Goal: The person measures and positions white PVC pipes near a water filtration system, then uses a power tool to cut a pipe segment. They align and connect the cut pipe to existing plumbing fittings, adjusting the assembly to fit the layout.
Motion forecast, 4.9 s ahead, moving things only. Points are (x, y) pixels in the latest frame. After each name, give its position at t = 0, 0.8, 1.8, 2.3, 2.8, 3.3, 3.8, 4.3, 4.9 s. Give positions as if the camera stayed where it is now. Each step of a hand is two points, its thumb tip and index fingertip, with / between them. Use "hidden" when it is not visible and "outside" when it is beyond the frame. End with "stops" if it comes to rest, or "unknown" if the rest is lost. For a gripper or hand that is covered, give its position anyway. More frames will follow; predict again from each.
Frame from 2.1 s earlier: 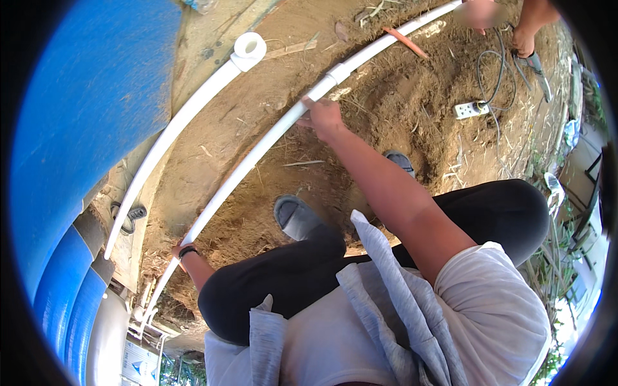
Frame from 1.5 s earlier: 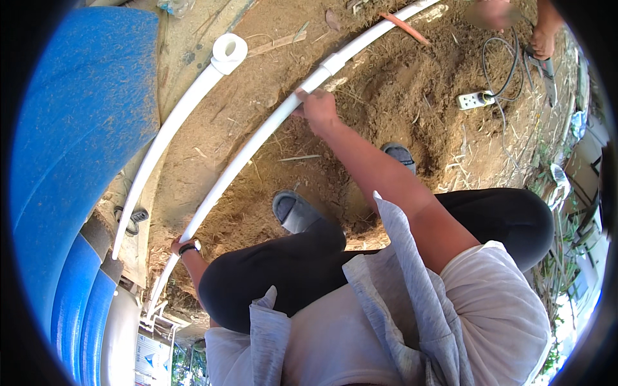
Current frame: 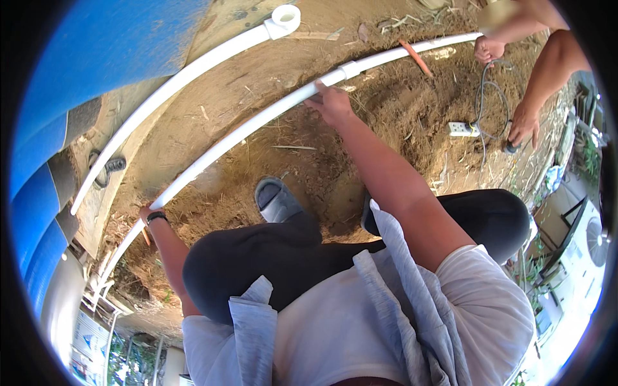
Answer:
long white PVC pipe with coupling: (237, 136) (213, 149) (251, 122) (243, 130) (252, 129) (239, 140) (211, 161) (234, 141) (247, 132)
right hand: (319, 81)/(313, 88) (359, 83)/(360, 70) (345, 60)/(343, 68) (340, 61)/(339, 67) (347, 62)/(346, 69) (340, 84)/(342, 73) (350, 72)/(349, 63) (354, 61)/(353, 65) (349, 63)/(348, 68)

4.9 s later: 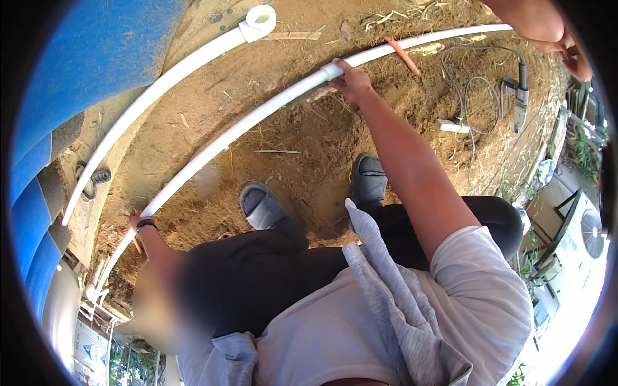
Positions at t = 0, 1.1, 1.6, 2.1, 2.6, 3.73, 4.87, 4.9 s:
long white PVC pipe with coupling: (232, 134) (229, 119) (196, 139) (202, 145) (227, 132) (219, 148) (234, 140) (231, 142)
left hand: (130, 211)/(138, 208) (122, 222)/(127, 220) (115, 222)/(120, 218) (123, 219)/(127, 213) (145, 212)/(138, 212) (146, 221)/(144, 218) (145, 226)/(140, 224) (152, 217)/(148, 214)
right hand: (335, 61)/(335, 67) (326, 61)/(322, 76) (252, 107)/(258, 119) (257, 101)/(261, 112) (339, 56)/(337, 65) (341, 57)/(341, 65) (341, 61)/(339, 70) (349, 61)/(347, 70)

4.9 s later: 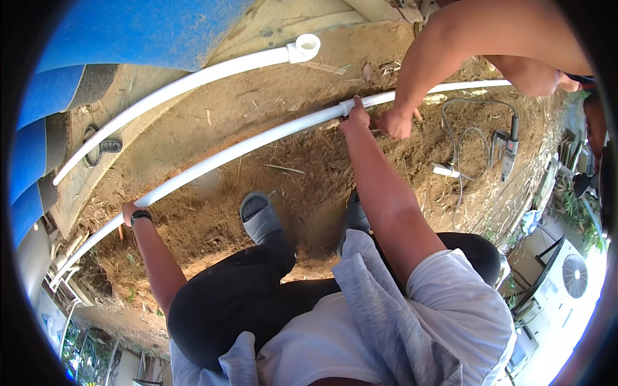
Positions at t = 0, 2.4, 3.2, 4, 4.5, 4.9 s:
long white PVC pipe with coupling: (237, 151) (222, 158) (233, 152) (242, 147) (242, 150) (242, 141)
left hand: (141, 209)/(136, 205) (144, 205)/(156, 200) (147, 202)/(158, 205) (149, 200)/(152, 195) (151, 200)/(155, 195) (150, 193)/(155, 191)
right hand: (358, 96)/(353, 104) (352, 98)/(356, 96) (344, 104)/(344, 98) (342, 93)/(346, 105) (344, 94)/(349, 108) (350, 94)/(357, 103)

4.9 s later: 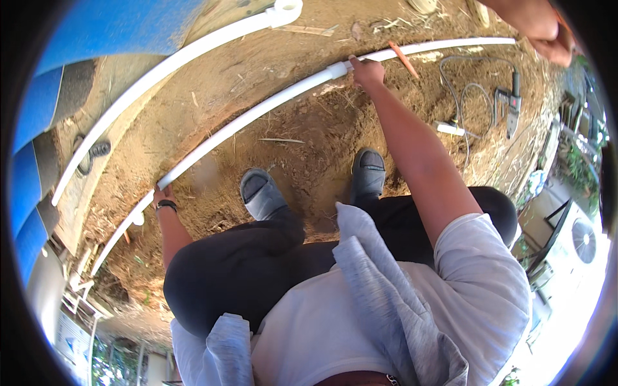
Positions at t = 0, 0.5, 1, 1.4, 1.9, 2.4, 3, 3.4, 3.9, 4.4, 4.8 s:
long white PVC pipe with coupling: (241, 122) (221, 117) (218, 120) (228, 133) (242, 119) (219, 142) (180, 153) stops
shorter white PVC pipe with elbow: (145, 84) (145, 84) (145, 84) (145, 84) (145, 84) (145, 84) (145, 84) (145, 84) (145, 84) (145, 84) (163, 84)
small white PVC fitting: (138, 219) (138, 219) (138, 219) (138, 219) (138, 219) (139, 223) (144, 222) (139, 230) (165, 220) (169, 159) (111, 73)
left hand: (154, 186)/(158, 184) (150, 183)/(155, 180) (163, 182)/(157, 182) (169, 183)/(169, 184) (167, 177)/(174, 180) (147, 208)/(151, 216) (152, 216)/(145, 222) (144, 228)/(140, 234) (155, 226)/(162, 222) (173, 154)/(164, 156) (111, 82)/(98, 96)
right hand: (347, 60)/(355, 69) (353, 79)/(351, 68) (333, 82)/(337, 72) (330, 78)/(337, 68) (336, 73)/(346, 64) (357, 73)/(361, 60) (393, 80)/(402, 76) (363, 86)/(376, 82) (330, 90)/(332, 81) (281, 36)/outside (302, 39)/(307, 18)

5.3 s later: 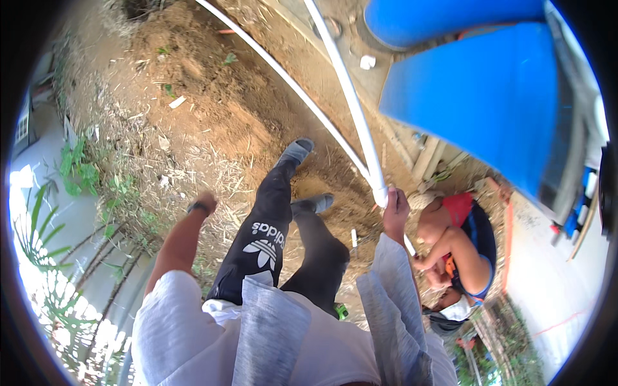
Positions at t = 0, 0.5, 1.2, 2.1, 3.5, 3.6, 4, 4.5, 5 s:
shorter white PVC pipe with elbow: (348, 89) (335, 13) outside hidden hidden hidden hidden hidden hidden
left hand: (222, 197)/(216, 193) (230, 286)/(228, 281) (124, 219)/(130, 218) (74, 131)/(75, 134) (75, 47)/(78, 49) (76, 41)/(79, 43) unknown
right hand: (392, 190)/(391, 193) (518, 149)/(523, 153) unknown

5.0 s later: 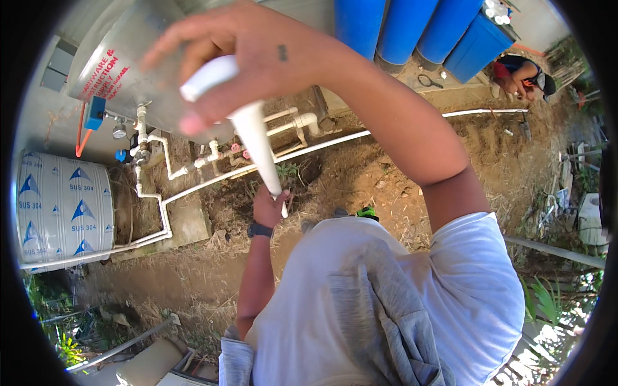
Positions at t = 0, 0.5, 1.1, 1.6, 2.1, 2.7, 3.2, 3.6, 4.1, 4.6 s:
shorter white PVC pipe with elbow: (256, 140) (199, 180) (303, 137) (350, 176) (336, 129) (325, 117) (321, 123) stops
left hand: (288, 192)/(276, 182) (261, 168)/(257, 167) (331, 161)/(312, 150) (245, 266)/(242, 272) (277, 172)/(270, 168) (291, 130)/(285, 121) stops
right hand: (195, 129)/(170, 72) (362, 174)/(358, 144) (388, 197)/(393, 191) (382, 234)/(391, 234) (353, 167)/(359, 165) (329, 134)/(333, 132) (325, 138)/(329, 137) stops

